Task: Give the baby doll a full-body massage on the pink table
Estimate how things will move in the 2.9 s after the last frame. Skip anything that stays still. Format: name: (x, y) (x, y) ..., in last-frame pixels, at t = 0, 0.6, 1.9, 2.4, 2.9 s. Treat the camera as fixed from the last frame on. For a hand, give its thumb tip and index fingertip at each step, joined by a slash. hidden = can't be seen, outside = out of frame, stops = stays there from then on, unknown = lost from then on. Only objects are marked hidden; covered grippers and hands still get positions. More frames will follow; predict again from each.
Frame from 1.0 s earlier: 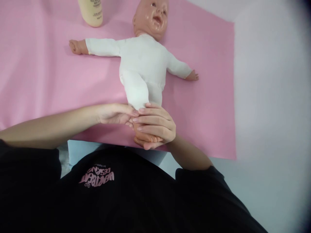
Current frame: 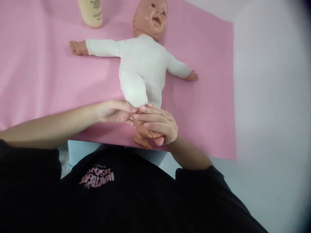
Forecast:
left hand: (140, 110)/(148, 117) (139, 121)/(148, 118) (134, 134)/(132, 130) (132, 129)/(127, 133) (130, 132)/(128, 134)
right hand: (139, 135)/(133, 126) (137, 136)/(141, 124) (139, 150)/(148, 132) (133, 144)/(149, 133) (130, 141)/(145, 131)

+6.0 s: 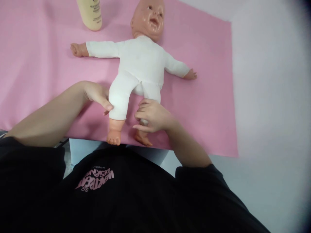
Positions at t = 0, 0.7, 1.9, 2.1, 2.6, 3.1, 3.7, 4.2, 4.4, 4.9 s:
left hand: (112, 111)/(116, 105) (111, 104)/(96, 119) (130, 118)/(138, 113) (131, 117)/(141, 112) (134, 127)/(149, 107) (135, 123)/(144, 98) (130, 129)/(148, 99) (131, 129)/(149, 100) stops
right hand: (131, 128)/(142, 122) (146, 110)/(147, 115) unknown

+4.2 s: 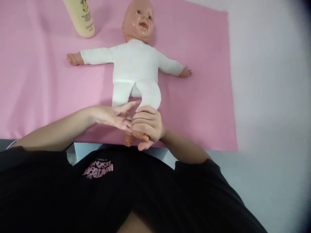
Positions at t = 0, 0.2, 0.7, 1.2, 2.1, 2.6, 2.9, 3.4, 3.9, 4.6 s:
left hand: (126, 130)/(144, 101) (126, 130)/(143, 101) (127, 129)/(143, 101) (126, 127)/(145, 100) (126, 133)/(148, 100) (127, 132)/(149, 97) (128, 127)/(147, 101) (126, 109)/(142, 106) (120, 90)/(135, 94) (114, 88)/(133, 92)
right hand: (135, 150)/(130, 131) (125, 138)/(128, 128) (134, 150)/(127, 128) (127, 131)/(129, 119) (134, 119)/(128, 115) (137, 124)/(125, 116) (129, 127)/(126, 119) (125, 139)/(131, 127) (133, 137)/(131, 134) (129, 128)/(136, 130)

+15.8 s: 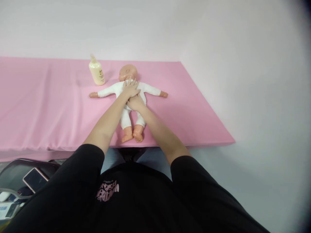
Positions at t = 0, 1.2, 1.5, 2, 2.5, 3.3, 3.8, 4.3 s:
left hand: (140, 90)/(139, 82) (132, 99)/(138, 95) (132, 100)/(139, 100) (131, 95)/(137, 94) (128, 91)/(128, 83) unknown

